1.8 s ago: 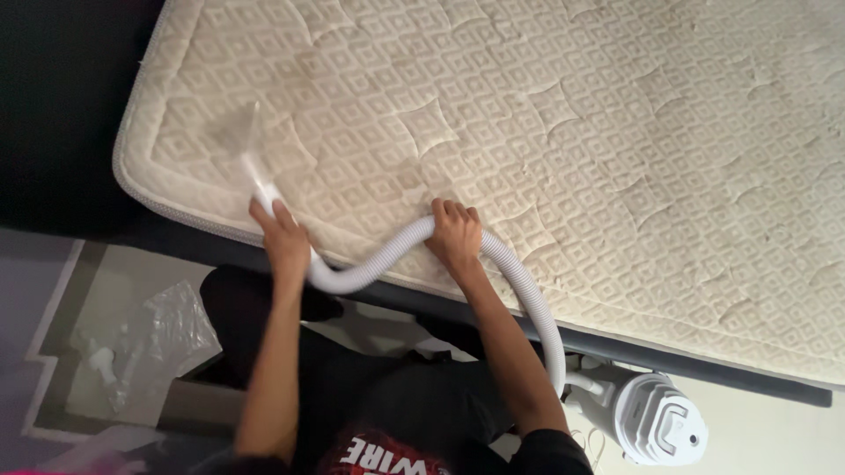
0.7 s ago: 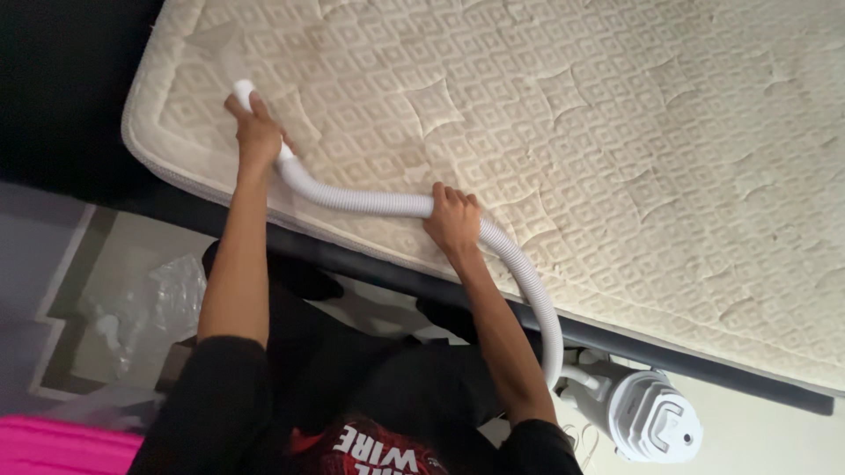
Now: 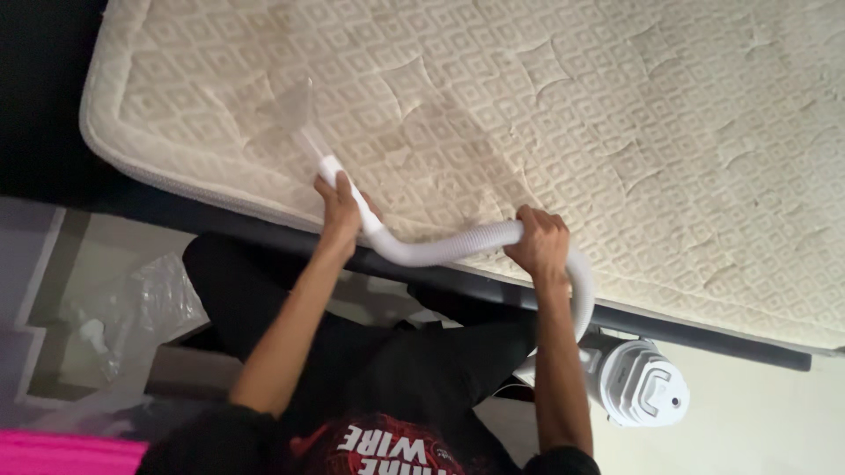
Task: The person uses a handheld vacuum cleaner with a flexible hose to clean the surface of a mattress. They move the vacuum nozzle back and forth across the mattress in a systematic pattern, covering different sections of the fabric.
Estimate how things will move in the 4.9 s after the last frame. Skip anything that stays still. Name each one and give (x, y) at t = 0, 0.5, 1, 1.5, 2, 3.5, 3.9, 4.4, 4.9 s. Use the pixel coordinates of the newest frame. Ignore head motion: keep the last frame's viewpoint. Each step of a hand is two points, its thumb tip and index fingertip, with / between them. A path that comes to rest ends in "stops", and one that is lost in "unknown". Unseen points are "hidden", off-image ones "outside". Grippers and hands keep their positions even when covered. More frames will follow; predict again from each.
white vacuum hose with clear nozzle: (449, 248) (454, 281) (435, 221) (423, 249) (408, 285) (445, 279) (473, 244) (460, 284) (467, 287)
left hand: (343, 172)/(331, 169) (374, 190)/(344, 173) (371, 93)/(348, 75) (384, 126)/(369, 108) (404, 166)/(386, 142) (462, 166)/(449, 147) (497, 125)/(480, 111) (494, 173)/(482, 154) (511, 185)/(498, 167)
right hand: (510, 227)/(519, 222) (505, 258)/(512, 245) (469, 240)/(482, 228) (463, 263)/(472, 245) (457, 285)/(469, 265) (480, 293)/(506, 277) (501, 275)/(522, 273) (495, 300)/(516, 290) (511, 306)/(526, 298)

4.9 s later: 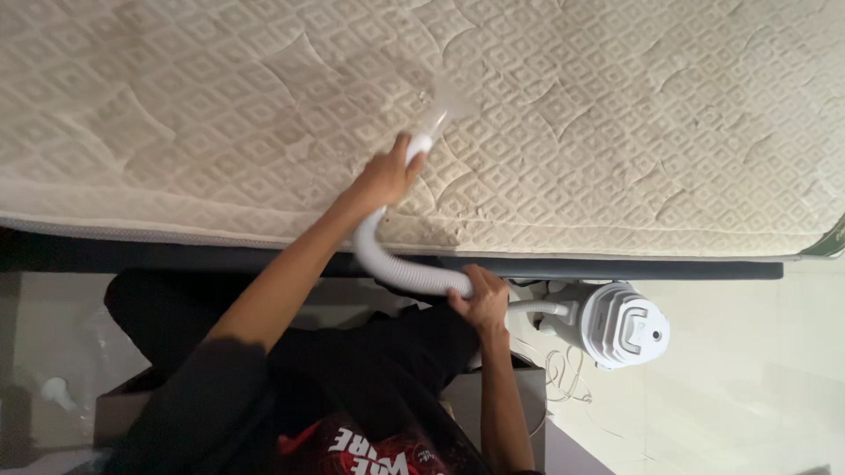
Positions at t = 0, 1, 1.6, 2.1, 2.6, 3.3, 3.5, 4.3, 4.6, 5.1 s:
white vacuum hose with clear nozzle: (399, 273) (398, 279) (427, 255) (419, 248) (358, 317) (347, 334) (362, 293) (362, 285) (374, 230) (348, 263)
left hand: (421, 156)/(408, 139) (434, 165)/(421, 145) (458, 138)/(444, 123) (436, 123)/(418, 107) (359, 196)/(341, 176) (334, 214)/(314, 194) (331, 179)/(312, 160) (322, 175)/(301, 159) (314, 100)/(295, 94) (288, 169)/(263, 154)
right hand: (444, 284)/(463, 271) (456, 274)/(463, 272) (486, 273)/(485, 273) (476, 269)/(476, 275) (434, 286)/(437, 284) (429, 286)/(432, 286) (426, 268)/(431, 269) (429, 244)/(431, 244) (428, 222)/(431, 228) (405, 204)/(410, 208)

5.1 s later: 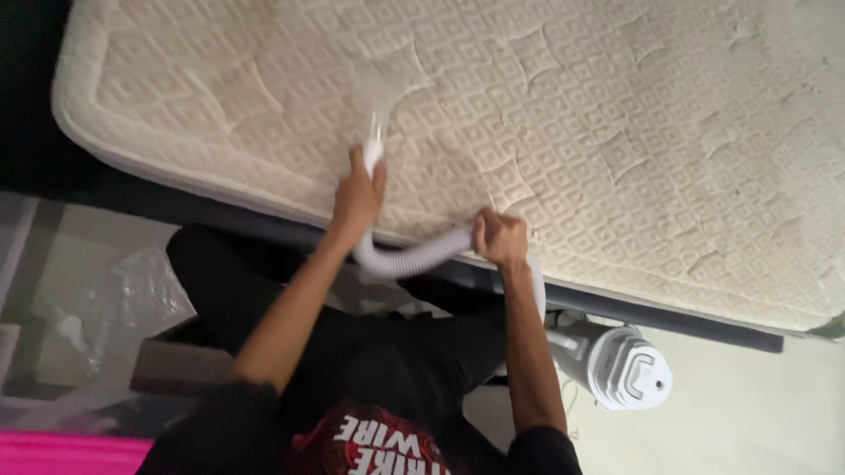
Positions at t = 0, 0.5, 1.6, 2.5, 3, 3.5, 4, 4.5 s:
white vacuum hose with clear nozzle: (416, 260) (418, 226) (419, 220) (420, 207) (427, 196) (427, 184) (423, 213) (434, 179)
left hand: (382, 163)/(359, 146) (369, 137)/(346, 120) (369, 133)/(353, 118) (386, 109)/(369, 94) (400, 91)/(383, 81) (425, 70)/(405, 56) (411, 127)/(395, 125) (457, 68)/(435, 63)
right hand: (478, 216)/(480, 220) (472, 183)/(476, 188) (469, 180)/(472, 185) (469, 173)/(472, 179) (473, 172)/(475, 178) (474, 171)/(474, 173) (472, 176)/(474, 180) (477, 169)/(476, 172)

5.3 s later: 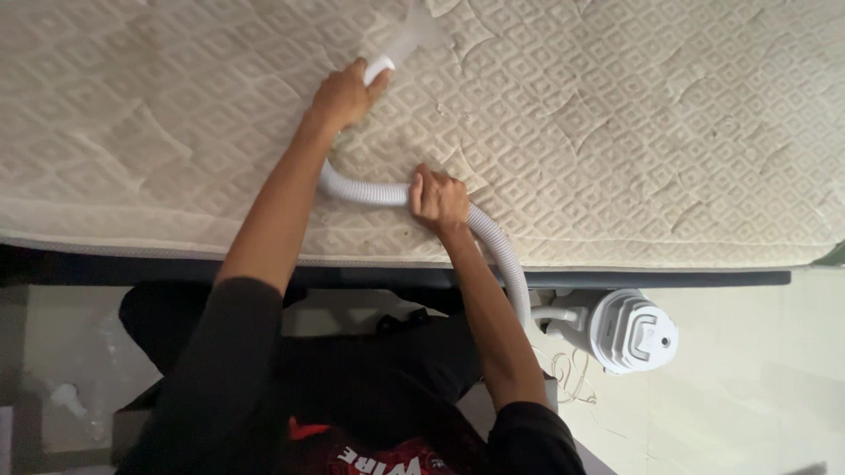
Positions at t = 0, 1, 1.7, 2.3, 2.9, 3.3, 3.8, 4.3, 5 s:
white vacuum hose with clear nozzle: (379, 194) (381, 198) (377, 208) (370, 244) (352, 265) (317, 269) (298, 342) (308, 264) (332, 277)
left hand: (386, 76)/(365, 74) (370, 81)/(348, 84) (329, 91)/(300, 89) (290, 163)/(266, 163) (260, 163)/(242, 167) (227, 133)/(203, 133) (217, 216)/(200, 219) (227, 124)/(211, 130) (286, 144)/(270, 145)
right hand: (418, 175)/(419, 179) (419, 176)/(421, 178) (416, 181)/(421, 184) (407, 189)/(419, 188) (381, 253)/(399, 227) (339, 291)/(365, 261) (346, 342)/(364, 305) (340, 304)/(361, 270) (374, 312)/(392, 281)

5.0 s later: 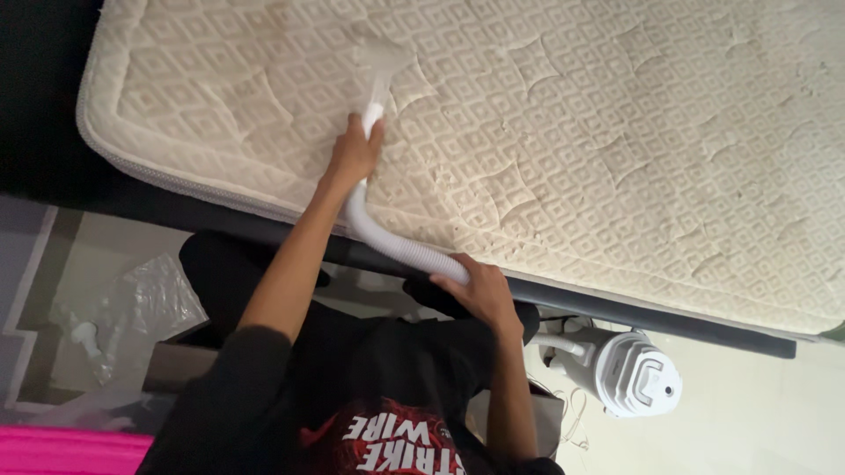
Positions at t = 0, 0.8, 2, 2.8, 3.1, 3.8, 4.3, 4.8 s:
white vacuum hose with clear nozzle: (396, 247) (428, 260) (439, 281) (443, 246) (402, 297) (402, 256) (384, 248) (372, 271)
left hand: (380, 125)/(362, 125) (445, 151)/(425, 143) (454, 167)/(432, 159) (443, 125)/(419, 118) (389, 183)/(368, 181) (383, 131)/(360, 125) (356, 123)/(335, 120) (340, 153)/(325, 154)
right hand: (433, 281)/(450, 260) (470, 296)/(483, 278) (482, 311)/(491, 292) (477, 283)/(490, 270) (454, 308)/(466, 280) (444, 278)/(461, 259) (424, 277)/(439, 258) (422, 286)/(438, 265)

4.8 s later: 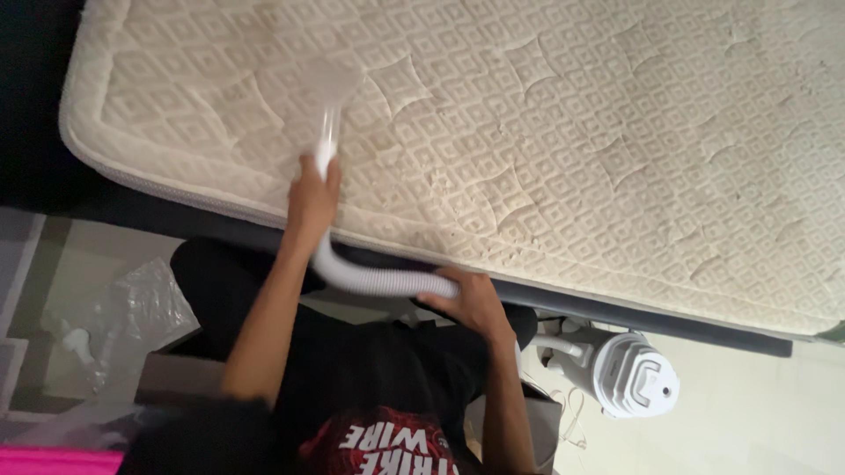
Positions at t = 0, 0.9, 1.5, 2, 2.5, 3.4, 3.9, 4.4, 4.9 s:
white vacuum hose with clear nozzle: (370, 281) (358, 262) (354, 232) (345, 283) (340, 204) (316, 220) (345, 279) (373, 224) (374, 286)
left hand: (336, 161)/(321, 161) (320, 136)/(299, 133) (294, 84)/(276, 91) (282, 163)/(264, 166) (274, 68)/(255, 75) (223, 82)/(202, 92) (280, 162)/(260, 165) (327, 88)/(304, 90) (356, 173)/(337, 166)
right hand: (420, 297)/(437, 274) (406, 289)/(422, 263) (385, 267)/(400, 245) (392, 289)/(408, 252) (371, 237)/(385, 200) (339, 246)/(357, 217) (383, 290)/(398, 252) (399, 256)/(419, 233) (412, 300)/(429, 263)

